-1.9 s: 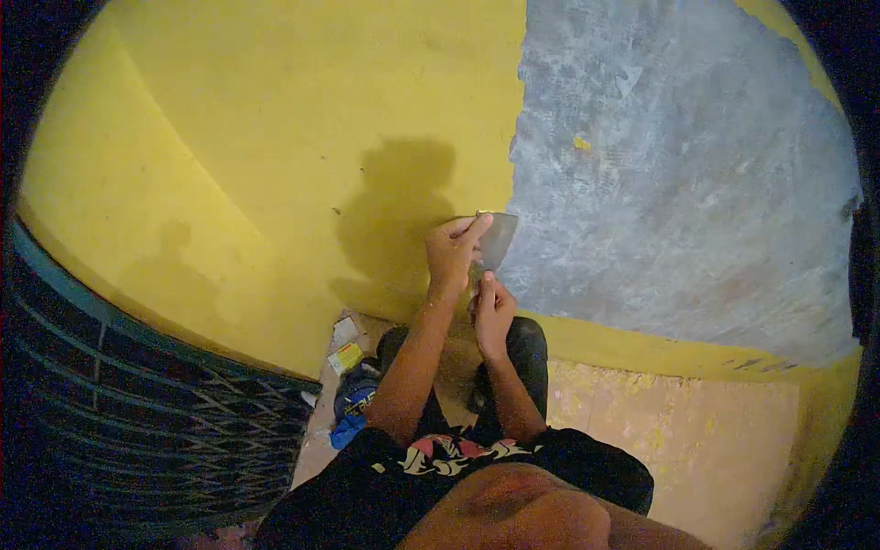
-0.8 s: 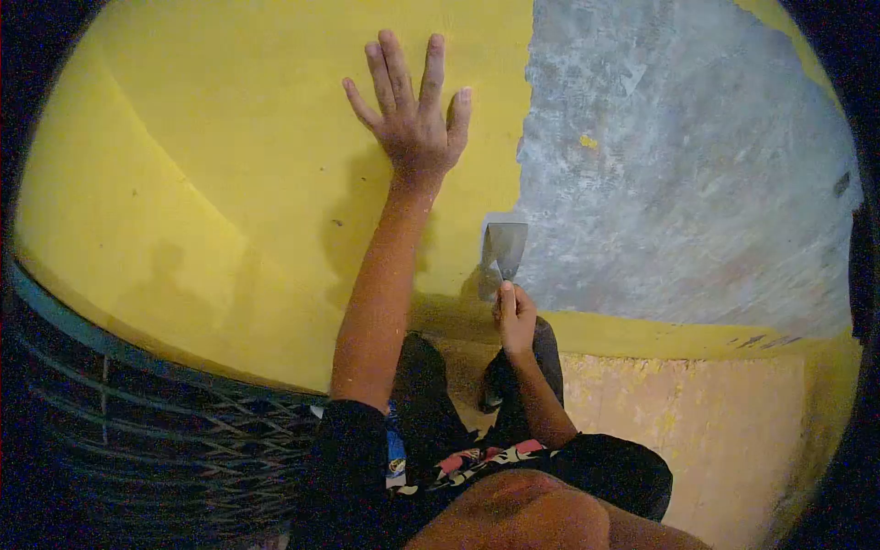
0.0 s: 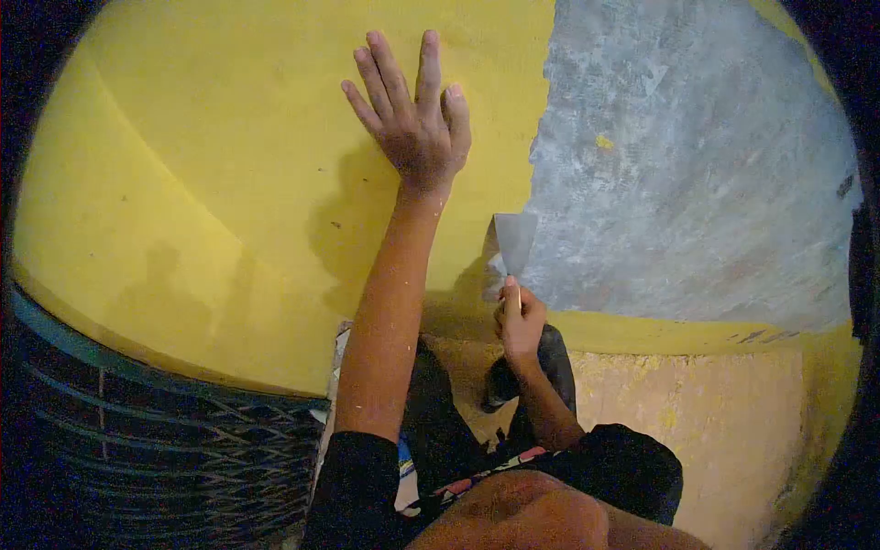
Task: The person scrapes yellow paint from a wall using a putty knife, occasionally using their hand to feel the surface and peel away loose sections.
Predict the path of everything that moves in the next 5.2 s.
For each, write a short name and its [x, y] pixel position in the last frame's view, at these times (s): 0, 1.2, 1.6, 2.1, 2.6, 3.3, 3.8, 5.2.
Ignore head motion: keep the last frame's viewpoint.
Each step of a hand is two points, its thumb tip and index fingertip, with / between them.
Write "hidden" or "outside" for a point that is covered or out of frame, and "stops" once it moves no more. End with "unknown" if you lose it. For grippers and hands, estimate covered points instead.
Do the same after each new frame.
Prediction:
putty knife with yellow handle: [514, 258] [535, 276] [556, 264] [542, 264] [540, 262] [551, 259] [566, 252] [524, 265]
right hand: [513, 281]/[504, 303] [532, 300]/[519, 310] [559, 292]/[567, 290] [537, 288]/[545, 293] [541, 286]/[547, 294] [556, 282]/[564, 287] [570, 278]/[578, 281] [524, 284]/[529, 298]

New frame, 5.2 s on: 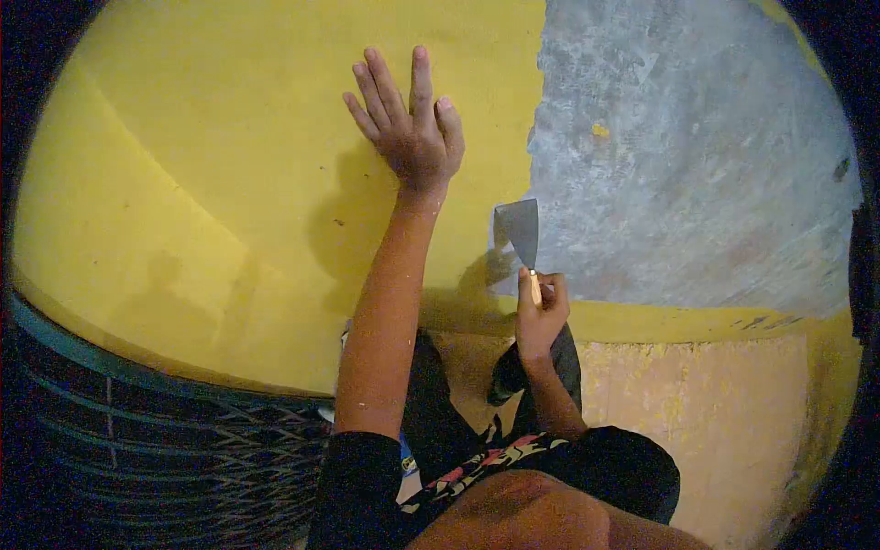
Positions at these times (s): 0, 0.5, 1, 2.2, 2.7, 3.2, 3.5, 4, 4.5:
putty knife with yellow handle: [527, 253] [564, 206] [546, 243] [535, 229] [562, 233] [582, 222] [563, 228] [578, 225] [560, 229]
right hand: [527, 271]/[533, 285] [556, 232]/[562, 246] [551, 267]/[558, 272] [548, 253]/[558, 253] [571, 252]/[584, 257] [592, 244]/[605, 245] [568, 247]/[582, 247] [587, 252]/[601, 252] [568, 250]/[582, 252]

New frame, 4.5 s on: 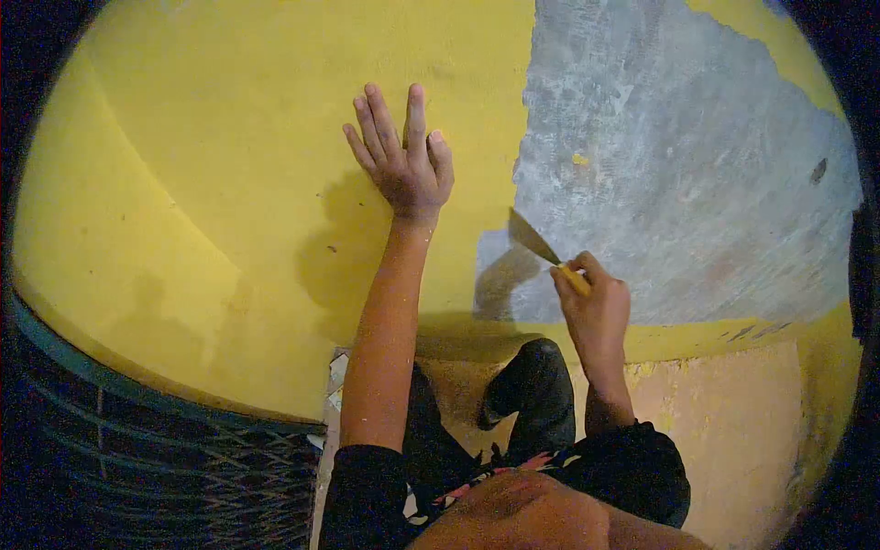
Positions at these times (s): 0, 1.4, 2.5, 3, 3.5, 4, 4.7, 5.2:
putty knife with yellow handle: [545, 252] [515, 255] [535, 266] [518, 274] [510, 279] [503, 267] [508, 279] [508, 277]
right hand: [552, 271]/[566, 273] [521, 277]/[529, 285] [540, 292]/[543, 293] [519, 298]/[518, 301] [507, 305]/[507, 308] [501, 288]/[501, 290] [505, 301]/[508, 300] [509, 302]/[511, 302]

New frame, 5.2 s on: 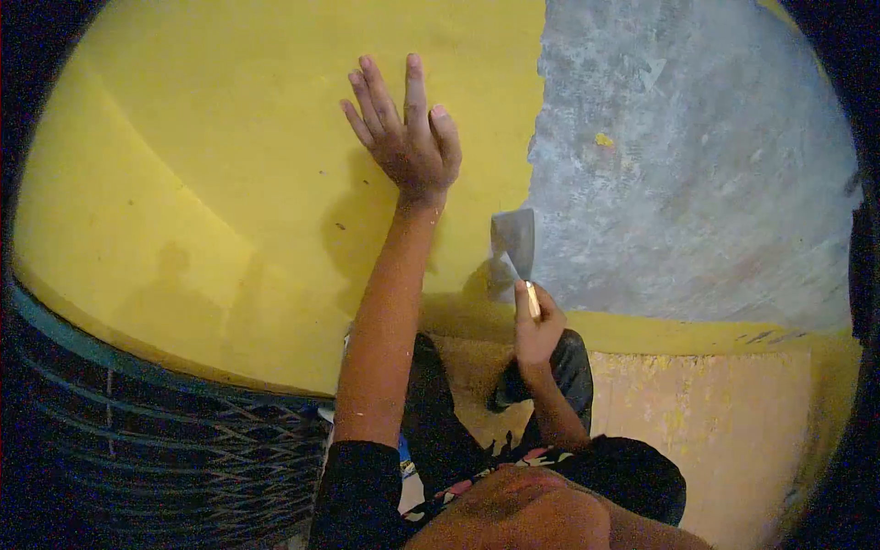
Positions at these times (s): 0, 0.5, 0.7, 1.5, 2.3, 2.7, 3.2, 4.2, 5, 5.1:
putty knife with yellow handle: [523, 263] [514, 267] [512, 268] [513, 274] [512, 269] [513, 258] [517, 270] [534, 265] stops
left hand: [437, 107]/[417, 58] [440, 122]/[413, 72] [435, 121]/[416, 74] [435, 122]/[411, 74] [434, 121]/[417, 73] [439, 122]/[414, 74] [434, 120]/[416, 74] [433, 121]/[412, 74] [517, 230]/[520, 236] [521, 230]/[524, 237]
right hand: [522, 289]/[525, 289] [508, 288]/[508, 289] [505, 288]/[502, 293] [502, 293]/[500, 296] [502, 288]/[497, 297] [505, 277]/[502, 284] [508, 291]/[506, 296] [535, 284]/[528, 293] [535, 289]/[543, 283] [532, 290]/[538, 279]

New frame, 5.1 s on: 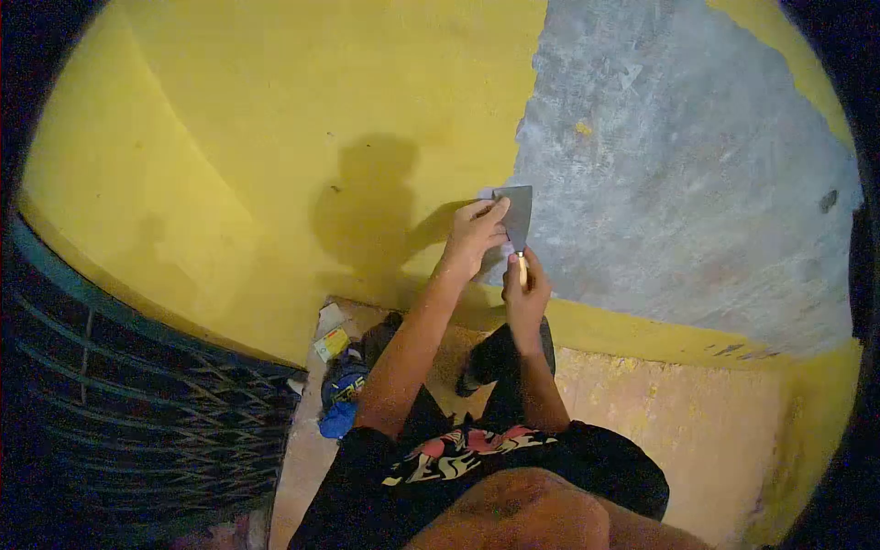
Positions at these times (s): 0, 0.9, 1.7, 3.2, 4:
putty knife with yellow handle: [518, 235] [523, 226] [512, 233] [488, 235] [496, 228]
left hand: [503, 203]/[505, 211] [502, 194]/[500, 197] [495, 198]/[488, 210] [483, 194]/[479, 195] [484, 188]/[482, 189]
right hand: [509, 259]/[515, 252] [521, 246]/[533, 239] [507, 256]/[516, 242] [480, 255]/[483, 249] [487, 249]/[491, 243]

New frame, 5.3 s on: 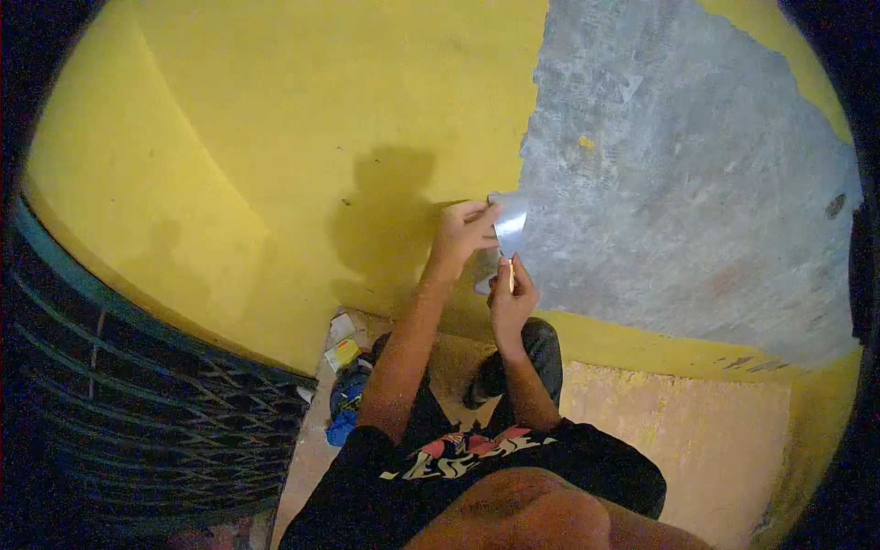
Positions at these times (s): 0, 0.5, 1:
left hand: [497, 208]/[499, 216] [506, 192]/[504, 194] [498, 199]/[495, 208]

